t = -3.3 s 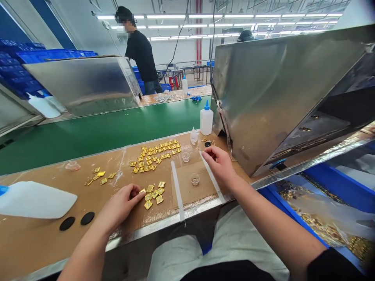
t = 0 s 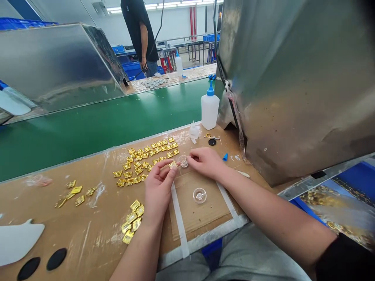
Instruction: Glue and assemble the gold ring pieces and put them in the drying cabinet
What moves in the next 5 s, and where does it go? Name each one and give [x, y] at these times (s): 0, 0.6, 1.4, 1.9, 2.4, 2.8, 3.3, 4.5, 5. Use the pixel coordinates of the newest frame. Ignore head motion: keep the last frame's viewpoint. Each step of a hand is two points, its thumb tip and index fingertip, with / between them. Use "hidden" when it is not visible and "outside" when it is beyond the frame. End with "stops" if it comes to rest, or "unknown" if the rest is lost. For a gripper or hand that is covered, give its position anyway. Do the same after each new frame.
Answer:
square gold ring face: [173, 165] [180, 175] stops
thin glue applicator stick: [186, 156] [189, 154] [185, 166] [185, 168] [185, 168] [189, 156] [186, 157] [185, 169] [185, 168]
left hand: [179, 166]/[172, 162] [188, 176]/[181, 171] stops
right hand: [188, 158]/[194, 165] [191, 153]/[199, 160] [191, 160]/[201, 166] [189, 164]/[199, 167] [190, 165]/[199, 167] [192, 154]/[201, 160] [189, 159]/[196, 164] [189, 166]/[199, 168] [189, 164]/[199, 166]

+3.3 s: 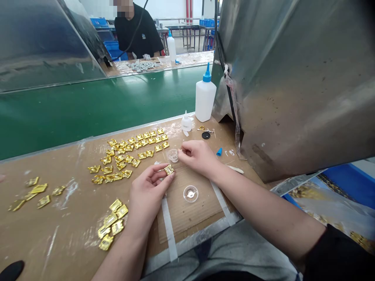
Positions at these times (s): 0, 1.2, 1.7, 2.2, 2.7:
thin glue applicator stick: [177, 151] [175, 165] stops
right hand: [180, 153]/[187, 159] [180, 161]/[191, 164] stops

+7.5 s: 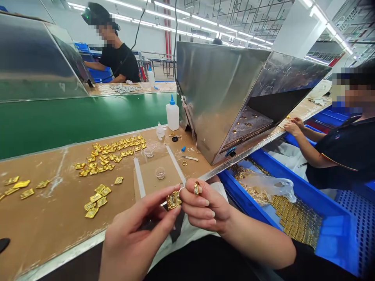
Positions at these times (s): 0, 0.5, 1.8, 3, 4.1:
gold ring band: [198, 188] [193, 190] [194, 193] [187, 185] [190, 185]
left hand: [174, 208]/[171, 192] [177, 210]/[175, 191] [173, 212]/[169, 200] [175, 205]/[166, 193] [174, 205]/[165, 193]
right hand: [196, 186]/[199, 198] [191, 185]/[191, 197] [192, 184]/[194, 199] [185, 183]/[191, 195] [188, 182]/[188, 192]

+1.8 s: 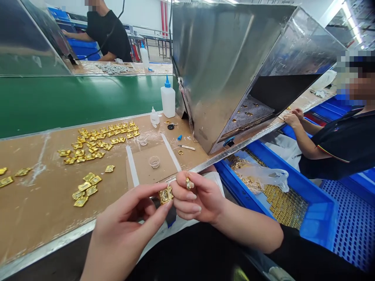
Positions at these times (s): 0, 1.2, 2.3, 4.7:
square gold ring face: [166, 195] [161, 190] [160, 191] [156, 198]
gold ring band: [190, 183] [183, 175] [185, 176] [164, 195]
thin glue applicator stick: hidden [170, 178] [174, 177] [147, 201]
left hand: [167, 203]/[162, 190] [168, 196]/[158, 183] [167, 197]/[157, 184] [157, 202]/[154, 190]
right hand: [188, 174]/[189, 190] [180, 173]/[186, 185] [183, 172]/[183, 183] [172, 181]/[164, 197]

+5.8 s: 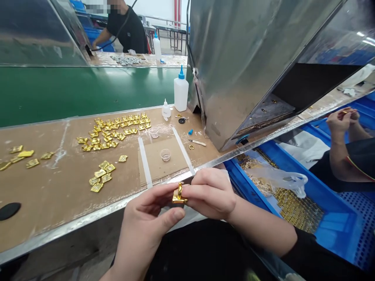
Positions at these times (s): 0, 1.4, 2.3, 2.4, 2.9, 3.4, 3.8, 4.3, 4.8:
square gold ring face: [179, 198] [169, 193] [184, 193] [185, 195] [183, 199] [186, 198] [189, 196] [191, 194] [191, 192]
gold ring band: [180, 190] [171, 191] [186, 201] [183, 203] [182, 208] [186, 207] [187, 204] [188, 202] [189, 201]
left hand: [186, 206]/[176, 186] [170, 197]/[159, 183] [175, 205]/[181, 194] [173, 204]/[180, 196] [171, 207]/[180, 202] [173, 207]/[183, 205] [174, 210]/[185, 203] [178, 208]/[189, 199] [179, 208]/[188, 198]
right hand: [183, 199]/[180, 194] [183, 193]/[183, 185] [183, 203]/[180, 193] [184, 203]/[178, 195] [184, 204]/[175, 195] [184, 203]/[176, 193] [184, 202]/[179, 193] stops

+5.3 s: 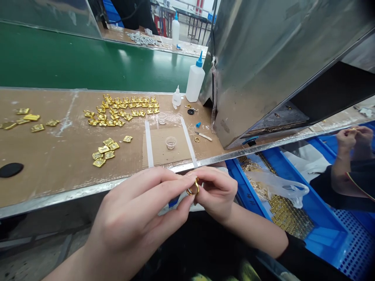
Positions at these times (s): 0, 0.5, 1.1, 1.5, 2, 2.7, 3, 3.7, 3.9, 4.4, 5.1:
square gold ring face: [197, 180] [195, 179] [187, 182] [180, 185] [171, 191] [168, 189] [162, 206] [165, 216] [165, 218] [164, 233] [180, 194]
gold ring band: [193, 188] [193, 186] [185, 190] [178, 195] [164, 192] [165, 199] [162, 218] [166, 228] [166, 230] [167, 245] [182, 207]
left hand: [183, 194]/[196, 185] [183, 190]/[195, 181] [175, 189]/[183, 186] [172, 192]/[174, 190] [172, 191]/[171, 188] [165, 193]/[158, 187] [156, 208]/[151, 202] [157, 218]/[159, 209] [157, 221]/[157, 212] [154, 229]/[155, 221] [164, 201]/[174, 199]
right hand: [188, 188]/[186, 179] [188, 186]/[185, 177] [184, 187]/[181, 181] [182, 193]/[176, 182] [176, 194]/[161, 181] [176, 200]/[166, 186] [173, 214]/[168, 195] [169, 224]/[168, 207] [171, 228]/[169, 210] [169, 245]/[167, 223] [181, 205]/[175, 191]

